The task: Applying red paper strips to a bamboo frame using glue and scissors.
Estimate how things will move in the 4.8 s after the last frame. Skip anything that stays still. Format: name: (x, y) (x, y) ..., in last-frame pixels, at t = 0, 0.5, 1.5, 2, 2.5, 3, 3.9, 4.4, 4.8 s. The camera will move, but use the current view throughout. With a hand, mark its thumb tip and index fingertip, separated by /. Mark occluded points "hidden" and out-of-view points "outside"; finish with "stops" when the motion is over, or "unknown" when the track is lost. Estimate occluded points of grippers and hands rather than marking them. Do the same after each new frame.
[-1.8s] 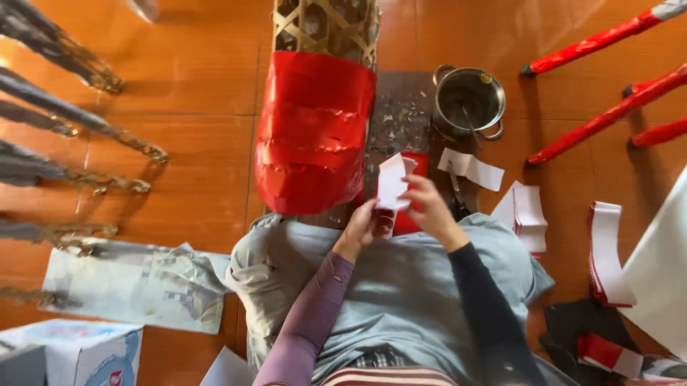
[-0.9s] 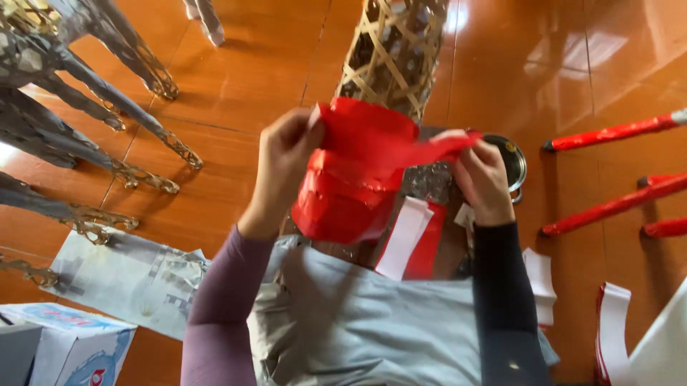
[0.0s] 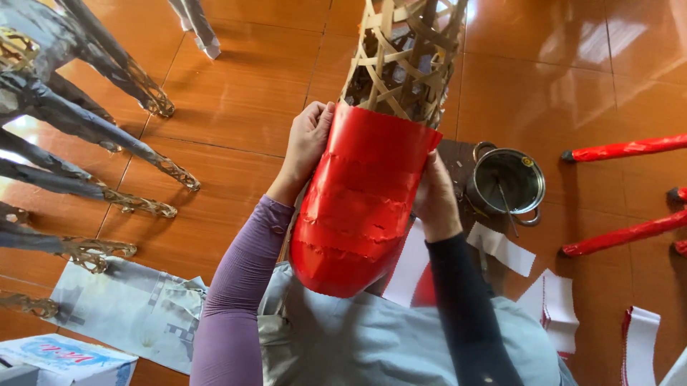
bamboo horse frame partly covered in red paper: (381, 134) (402, 141) (386, 166) stops
red paper strip with white back: (384, 135) (394, 147) (385, 163) (388, 150) (390, 137) (392, 123) stops
red paper strip with white back: (408, 266) (408, 266) (408, 266) (419, 251) (423, 248) (414, 246) (405, 248) stops
thin glue brush: (507, 207) (507, 207) (507, 207) (507, 207) (507, 203) (507, 199) (477, 238) (419, 234) (419, 265)
left hand: (331, 104)/(335, 121) (316, 134)/(332, 108) (323, 155)/(343, 139) (298, 283)/(302, 275) (404, 270)/(403, 276) (403, 276)/(403, 268) (396, 274)/(401, 271) (399, 281)/(402, 275) (393, 278)/(399, 276)
right hand: (435, 154)/(414, 141) (447, 182)/(457, 145) (415, 202)/(425, 187) (413, 274)/(418, 268) (406, 284)/(405, 276) (493, 219)/(496, 220) (481, 242)/(469, 241) (438, 267)/(427, 251) (440, 305)/(432, 286)

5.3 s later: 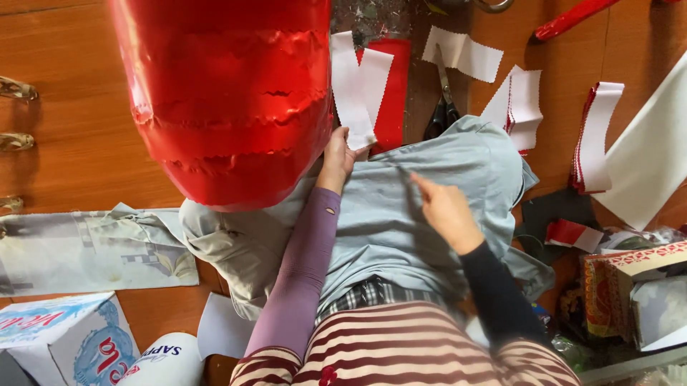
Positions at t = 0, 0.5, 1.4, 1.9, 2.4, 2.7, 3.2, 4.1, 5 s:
bamboo horse frame partly covered in red paper: (231, 80) (231, 80) (231, 80) (231, 80) (231, 80) (231, 80) (231, 80) outside (156, 21)
red paper strip with white back: (350, 92) (348, 92) (360, 96) (370, 104) (387, 161) (426, 210) (339, 371) outside (152, 118)
thin glue brush: (401, 170) (359, 69) outside stops
left hand: (346, 126)/(356, 120) (344, 128)/(352, 125) (345, 121)/(356, 116) (343, 124)/(353, 119) (370, 154)/(370, 146) (392, 214)/(394, 214) (88, 62)/(93, 54) outside outside
right hand: (424, 197)/(408, 176) (373, 108)/(364, 87) (434, 80)/(431, 67) (383, 145)/(378, 142) (381, 129)/(394, 93) (411, 109)/(411, 89) outside outside outside

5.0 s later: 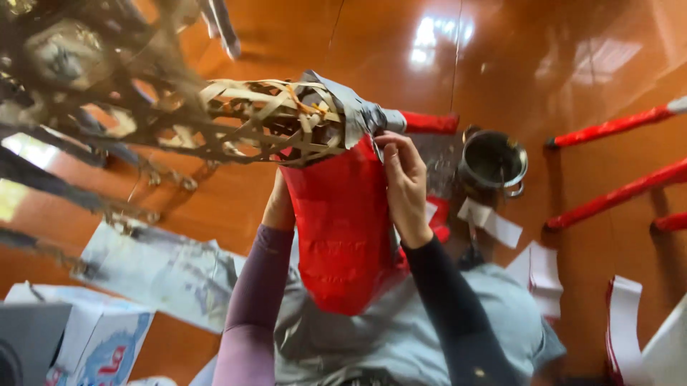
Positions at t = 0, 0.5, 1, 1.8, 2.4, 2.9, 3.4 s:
bamboo horse frame partly covered in red paper: (317, 166) (309, 193) (314, 180) (319, 172) (370, 119) (403, 120) (438, 121)
red paper strip with white back: (335, 172) (330, 204) (333, 192) (335, 185) (361, 107) hidden hidden
left hand: (292, 145)/(312, 135) (292, 164)/(316, 157) (299, 169)/(323, 162) (306, 172)/(330, 162) (348, 140)/(355, 119) (364, 169)/(367, 153) (383, 190)/(376, 164)
right hand: (389, 147)/(380, 142) (361, 163)/(370, 163) (373, 155)/(379, 156) (386, 179)/(367, 145) (407, 128)/(480, 40) unknown

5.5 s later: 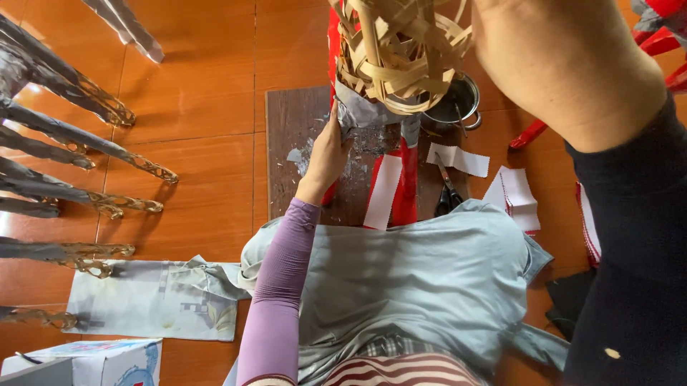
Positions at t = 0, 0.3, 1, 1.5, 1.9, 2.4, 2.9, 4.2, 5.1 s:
bamboo horse frame partly covered in red paper: (386, 70) (382, 76) (384, 72) (374, 49) (370, 53) (371, 98) (382, 88) (352, 71) (352, 71)
red paper strip with white back: (383, 192) (383, 192) (383, 192) (383, 192) (383, 192) (383, 192) (383, 192) (368, 204) (363, 210)
thin glue brush: hidden hidden hidden hidden hidden hidden hidden (448, 167) (363, 216)
left hand: (350, 141)/(333, 99) (353, 143)/(332, 99) (335, 155)/(318, 123) (363, 97)/(376, 58) (362, 94)/(371, 61) (336, 183)/(326, 162) (335, 178)/(325, 160) (366, 223)/(373, 215) (366, 229)/(375, 228)

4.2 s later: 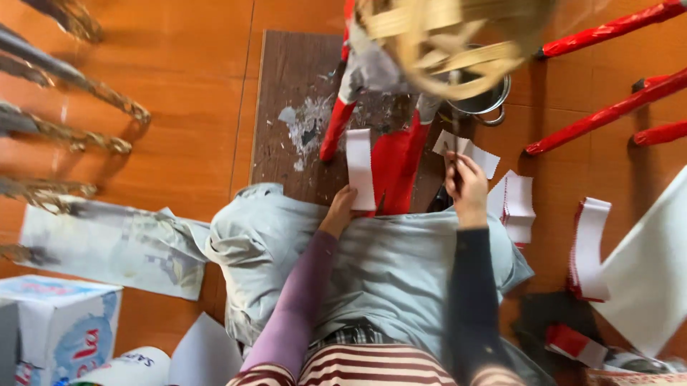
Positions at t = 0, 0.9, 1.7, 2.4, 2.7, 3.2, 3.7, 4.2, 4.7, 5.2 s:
bamboo horse frame partly covered in red paper: (413, 54) (413, 54) (413, 54) (413, 54) (413, 54) (413, 54) (413, 54) (397, 13) (391, 30) (389, 31)
red paper strip with white back: (361, 169) (357, 173) (349, 151) (361, 184) (373, 171) (382, 88) (378, 93) (379, 92) (381, 88) (375, 89)
thin glue brush: (454, 145) (365, 182) (414, 146) (468, 105) stops
left hand: (355, 188)/(364, 180) (353, 192)/(363, 192) (342, 165)/(352, 160) (345, 186)/(353, 185) (347, 185)/(342, 171) (310, 45)/(325, 49) (325, 33)/(328, 44) (325, 33)/(322, 26) (336, 70)/(334, 28) (287, 92)/(303, 64)
right hand: (457, 163)/(447, 157) (374, 201)/(366, 186) (443, 212)/(441, 193) (377, 190)/(376, 182) (403, 176)/(401, 172) (464, 66)/(448, 77) (454, 62)/(436, 75) (443, 48)/(452, 43) (441, 106)/(457, 56) (446, 119)/(449, 97)

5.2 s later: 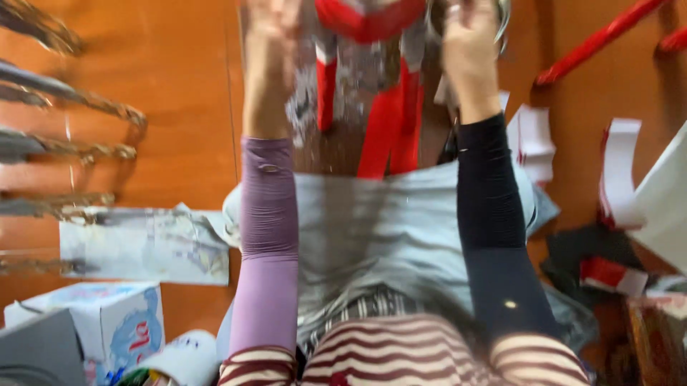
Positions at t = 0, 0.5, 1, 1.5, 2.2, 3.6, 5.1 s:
red paper strip with white back: (378, 135) (380, 115) (384, 114) (383, 78) (388, 91) (374, 102) (368, 100)
thin glue brush: outside outside outside outside outside (423, 119) (396, 109)
left hand: (261, 10)/outside (375, 139)/(355, 128) (374, 123)/(373, 115) (371, 123)/(368, 121) (372, 121)/(365, 125) (377, 125)/(377, 121) (369, 123)/(380, 116)
right hand: (457, 12)/outside (400, 133)/(400, 124) (398, 125)/(399, 98) (394, 89)/(405, 72) (498, 21)/outside (432, 115)/(423, 104) (424, 142)/(414, 125)

